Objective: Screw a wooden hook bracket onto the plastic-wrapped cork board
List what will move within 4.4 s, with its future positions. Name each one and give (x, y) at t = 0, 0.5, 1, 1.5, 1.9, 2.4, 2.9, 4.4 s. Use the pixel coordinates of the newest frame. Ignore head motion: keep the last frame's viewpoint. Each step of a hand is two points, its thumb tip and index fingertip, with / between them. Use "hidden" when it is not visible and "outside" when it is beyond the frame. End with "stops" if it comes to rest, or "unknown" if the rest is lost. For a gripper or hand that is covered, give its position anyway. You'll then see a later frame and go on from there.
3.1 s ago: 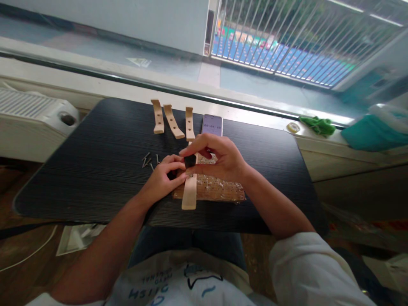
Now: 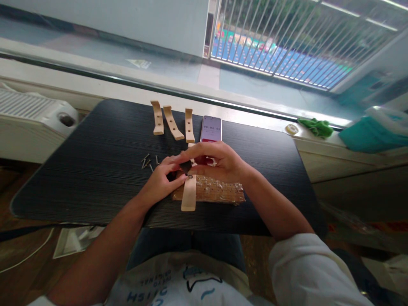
right hand: (189, 171)/(172, 163) (188, 175)/(174, 160) (187, 170)/(179, 157) (185, 173)/(182, 157) (183, 171)/(183, 154) (183, 169)/(182, 157) (187, 165)/(179, 157) (191, 166)/(175, 161)

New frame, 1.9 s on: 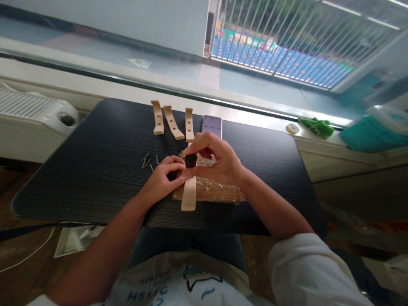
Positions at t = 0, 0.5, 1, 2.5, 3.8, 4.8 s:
right hand: (183, 171)/(183, 154) (183, 169)/(183, 157) (187, 164)/(179, 156) (191, 165)/(175, 160) (184, 172)/(185, 157) (182, 164)/(187, 152)

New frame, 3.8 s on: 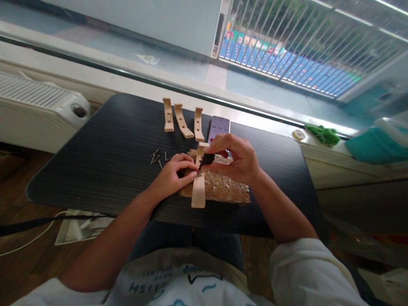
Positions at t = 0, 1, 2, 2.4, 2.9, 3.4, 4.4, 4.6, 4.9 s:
right hand: (202, 170)/(203, 155) (200, 162)/(206, 150) (208, 163)/(204, 157) (208, 164)/(202, 157) (205, 167)/(188, 159) (203, 167)/(192, 156) (200, 166)/(200, 152) (199, 167)/(201, 153) (198, 168)/(203, 154)

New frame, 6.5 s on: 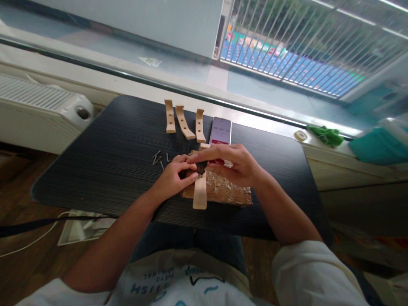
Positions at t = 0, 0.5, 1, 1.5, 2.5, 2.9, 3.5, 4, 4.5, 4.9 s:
stubby black screwdriver: (201, 166) (202, 167) (204, 164) (208, 161) (209, 160) (209, 160) (203, 165) (203, 166) (206, 166) (208, 163)
right hand: (206, 167)/(189, 162) (205, 170)/(192, 163) (202, 172)/(195, 159) (200, 170)/(204, 156) (197, 170)/(207, 157) (198, 170)/(206, 157) (210, 167)/(201, 162) (208, 169)/(197, 161) (205, 174)/(196, 164) (203, 173)/(198, 159)

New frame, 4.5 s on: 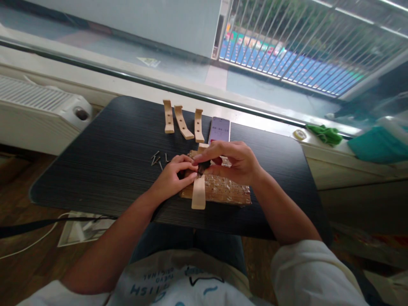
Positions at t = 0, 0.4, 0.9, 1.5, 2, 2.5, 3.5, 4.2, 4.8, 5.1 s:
right hand: (202, 174)/(194, 164) (201, 173)/(196, 159) (198, 173)/(200, 158) (197, 175)/(205, 157) (196, 174)/(202, 160) (206, 167)/(198, 161) (206, 169)/(190, 162) (204, 171)/(192, 164) (203, 176)/(197, 163) (202, 176)/(201, 160)

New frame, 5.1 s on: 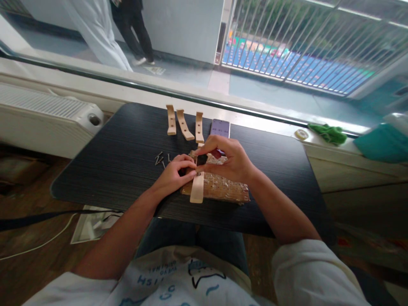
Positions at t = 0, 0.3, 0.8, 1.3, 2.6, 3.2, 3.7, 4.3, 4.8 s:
right hand: (196, 169)/(195, 156) (194, 167)/(199, 155) (193, 164)/(196, 155) (197, 165)/(194, 156) (197, 166)/(186, 158) (195, 166)/(192, 155) (193, 165)/(195, 154) (192, 164)/(194, 156) (200, 164)/(190, 157)

